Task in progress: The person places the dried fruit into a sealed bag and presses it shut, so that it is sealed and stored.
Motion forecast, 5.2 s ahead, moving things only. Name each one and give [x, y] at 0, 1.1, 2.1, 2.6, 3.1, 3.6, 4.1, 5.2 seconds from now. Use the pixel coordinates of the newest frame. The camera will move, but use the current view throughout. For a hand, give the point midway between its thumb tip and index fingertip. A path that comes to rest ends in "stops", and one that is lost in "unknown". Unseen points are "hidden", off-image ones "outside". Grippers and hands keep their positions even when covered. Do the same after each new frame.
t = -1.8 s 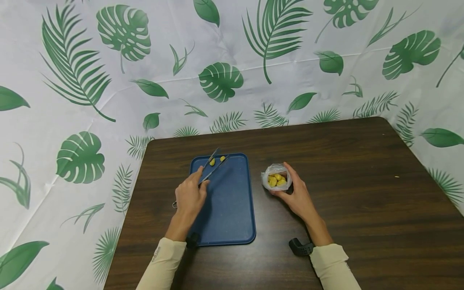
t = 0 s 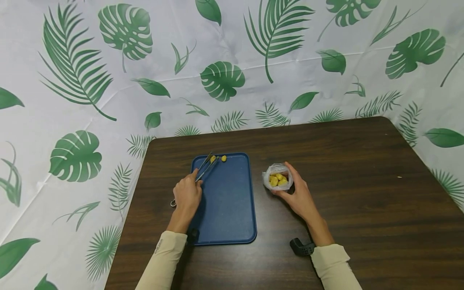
metal tongs: [196, 177] [194, 174] [198, 173] [208, 175] [217, 176] [225, 178] [234, 181] [244, 185]
yellow dried fruit piece: [212, 159] [211, 151] [220, 148] [230, 152] [242, 154] [251, 158] [262, 162] hidden
left hand: [202, 174] [199, 169] [206, 168] [215, 171] [224, 173] [233, 175] [242, 179] [253, 182]

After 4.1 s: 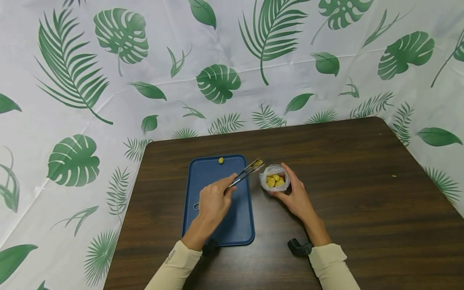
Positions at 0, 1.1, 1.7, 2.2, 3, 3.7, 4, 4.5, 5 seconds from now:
metal tongs: [231, 183] [241, 186] [230, 181] [221, 179] [210, 177] [204, 177] [204, 177] stops
left hand: [239, 180] [250, 183] [238, 177] [230, 173] [217, 173] [210, 173] stops

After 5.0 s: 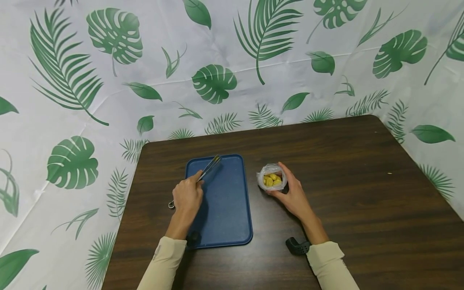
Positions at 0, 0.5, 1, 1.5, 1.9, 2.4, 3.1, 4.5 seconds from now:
metal tongs: [198, 180] [200, 178] [205, 178] [213, 180] [219, 182] [225, 185] [235, 187] [237, 189]
yellow dried fruit piece: [217, 160] [220, 155] [228, 155] [237, 158] [244, 161] [252, 165] [263, 169] hidden
left hand: [205, 174] [207, 173] [213, 174] [220, 176] [226, 179] [233, 181] [244, 184] [243, 187]

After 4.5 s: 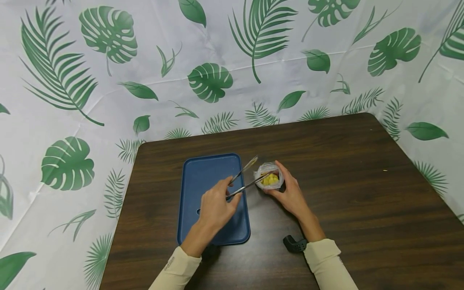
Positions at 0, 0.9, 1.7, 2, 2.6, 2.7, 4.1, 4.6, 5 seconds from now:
metal tongs: [233, 188] [214, 189] [199, 187] [195, 188] [189, 189] [188, 189] [169, 196] [162, 199] [160, 202]
left hand: [239, 186] [222, 185] [205, 181] [202, 181] [194, 182] [193, 183] [174, 189] [167, 190] [163, 193]

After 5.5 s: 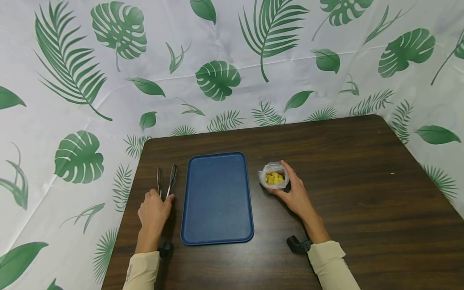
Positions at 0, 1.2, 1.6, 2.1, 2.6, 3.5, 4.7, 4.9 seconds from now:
clear zip bag of dried fruit: [274, 176] [274, 177] [276, 176] [272, 180] [268, 176] [268, 165] [271, 164] [271, 163]
left hand: [166, 195] [257, 169] [269, 168] [267, 176] [260, 161] [253, 144] [252, 157] [256, 173]
right hand: [278, 175] [285, 180] [287, 183] [286, 184] [289, 179] [284, 188] [293, 161] [295, 158]

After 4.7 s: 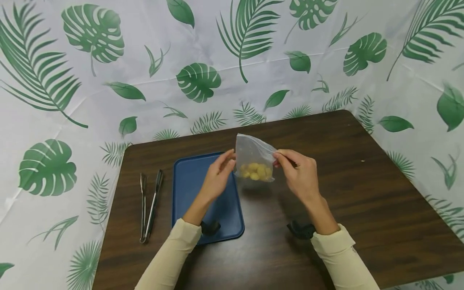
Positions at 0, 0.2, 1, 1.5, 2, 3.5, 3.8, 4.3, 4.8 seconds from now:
clear zip bag of dried fruit: [255, 160] [256, 158] [259, 168] [260, 194] [260, 199] [259, 203] stops
left hand: [237, 154] [242, 170] [245, 168] [248, 180] [247, 185] [254, 188] [254, 189] [256, 190] [259, 190]
right hand: [276, 155] [277, 151] [284, 158] [281, 178] [282, 186] [267, 188] [266, 189] [262, 190] [261, 191]

